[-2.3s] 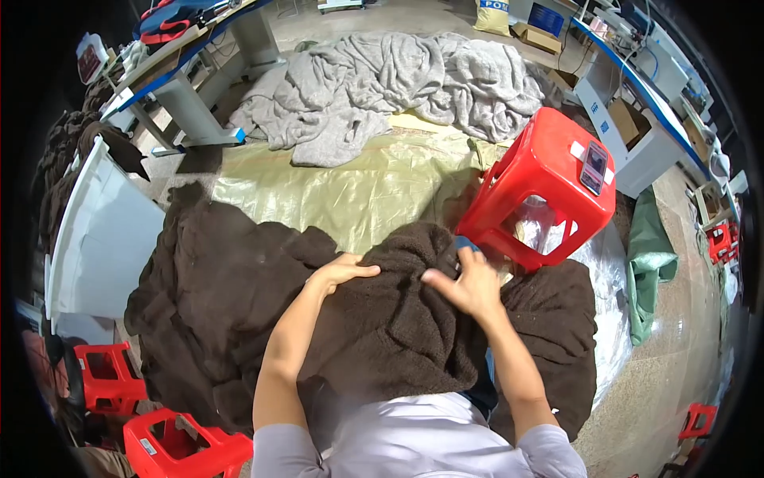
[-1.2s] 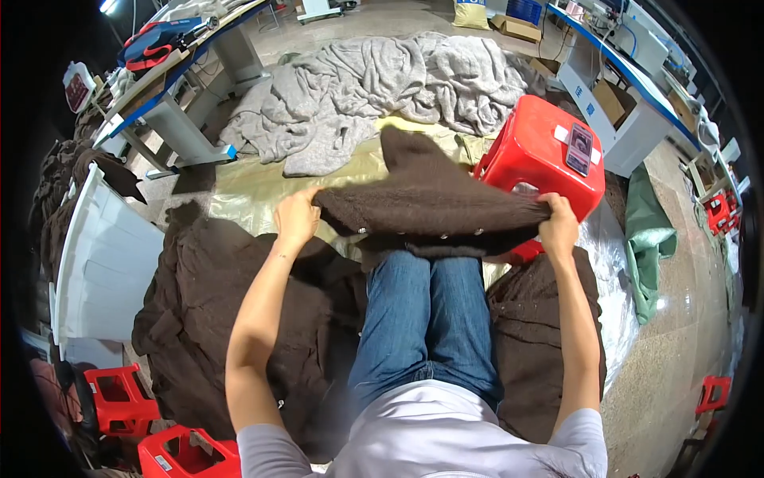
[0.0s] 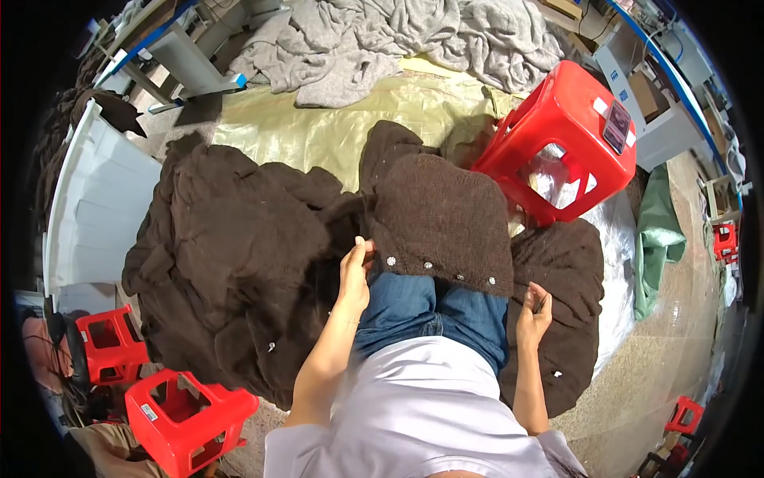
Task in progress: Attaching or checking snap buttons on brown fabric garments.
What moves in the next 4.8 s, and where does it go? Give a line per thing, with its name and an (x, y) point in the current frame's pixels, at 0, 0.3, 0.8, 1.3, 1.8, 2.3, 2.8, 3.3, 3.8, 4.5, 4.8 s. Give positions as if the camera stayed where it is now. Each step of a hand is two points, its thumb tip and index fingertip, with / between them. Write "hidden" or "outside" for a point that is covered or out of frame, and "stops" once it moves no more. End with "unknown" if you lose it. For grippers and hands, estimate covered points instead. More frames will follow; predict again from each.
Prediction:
brown knit garment with buttons: (436, 221) (435, 218) (430, 219) (421, 216) (417, 207) (419, 208) (420, 206) (420, 206) (421, 210) (444, 222) (443, 222)
small black thread snips: (536, 304) (487, 300) (478, 305) (471, 298) hidden hidden hidden hidden hidden (487, 301) (485, 304)
left hand: (359, 241)/(375, 243) (389, 265)/(374, 243) (388, 277)/(378, 259) (380, 271)/(376, 264) (362, 255)/(360, 257) (364, 256)/(372, 269) (366, 257)/(373, 270) (367, 256)/(373, 269) (368, 260)/(373, 274) (397, 284)/(407, 289) (401, 275)/(407, 281)
right hand: (528, 292)/(530, 285) (480, 292)/(480, 281) (469, 296)/(469, 291) (467, 291)/(462, 285) (485, 266)/(479, 250) (494, 266)/(488, 253) (482, 268)/(477, 261) (480, 269)/(478, 262) (479, 272)/(474, 264) (477, 288)/(473, 286) (474, 291)/(471, 288)

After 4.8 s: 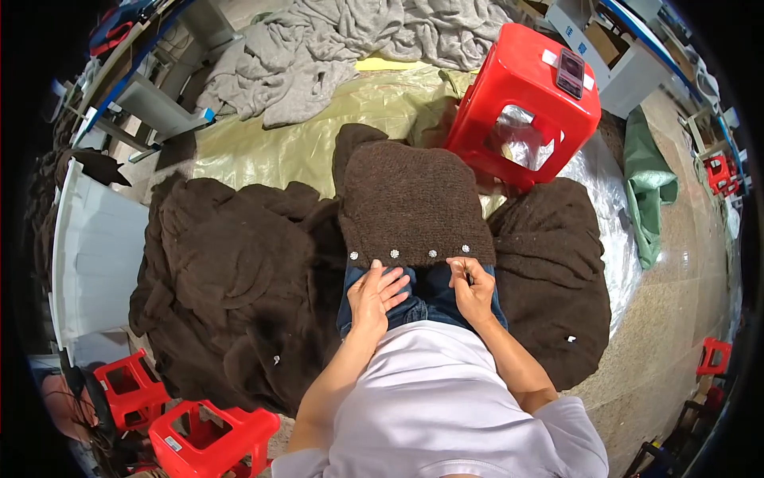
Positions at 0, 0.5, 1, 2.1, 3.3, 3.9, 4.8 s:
small black thread snips: (468, 276) (465, 277) hidden (394, 270) (480, 269) (477, 270) (434, 271)
left hand: (376, 261)/(387, 268) (379, 269)/(376, 268) (383, 264)/(383, 264) (381, 270)/(381, 270) (372, 272)/(371, 275) (429, 264)/(419, 261) (424, 276)/(424, 276)
right hand: (454, 265)/(450, 262) (451, 264)/(448, 262) (447, 263)/(433, 266) (401, 265)/(398, 291) (494, 254)/(467, 265) (490, 255)/(464, 266) (443, 271)/(437, 290)

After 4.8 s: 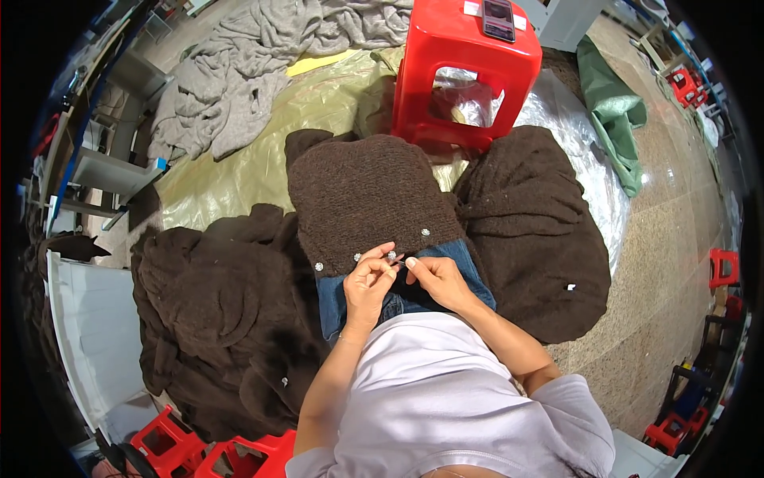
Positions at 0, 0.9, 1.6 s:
small black thread snips: (402, 262) (396, 258) (456, 252)
left hand: (393, 270)/(393, 270) (386, 274)/(386, 274) (427, 251)/(418, 245)
right hand: (411, 259)/(412, 279) (401, 258)/(406, 279) (466, 238)/(446, 262)

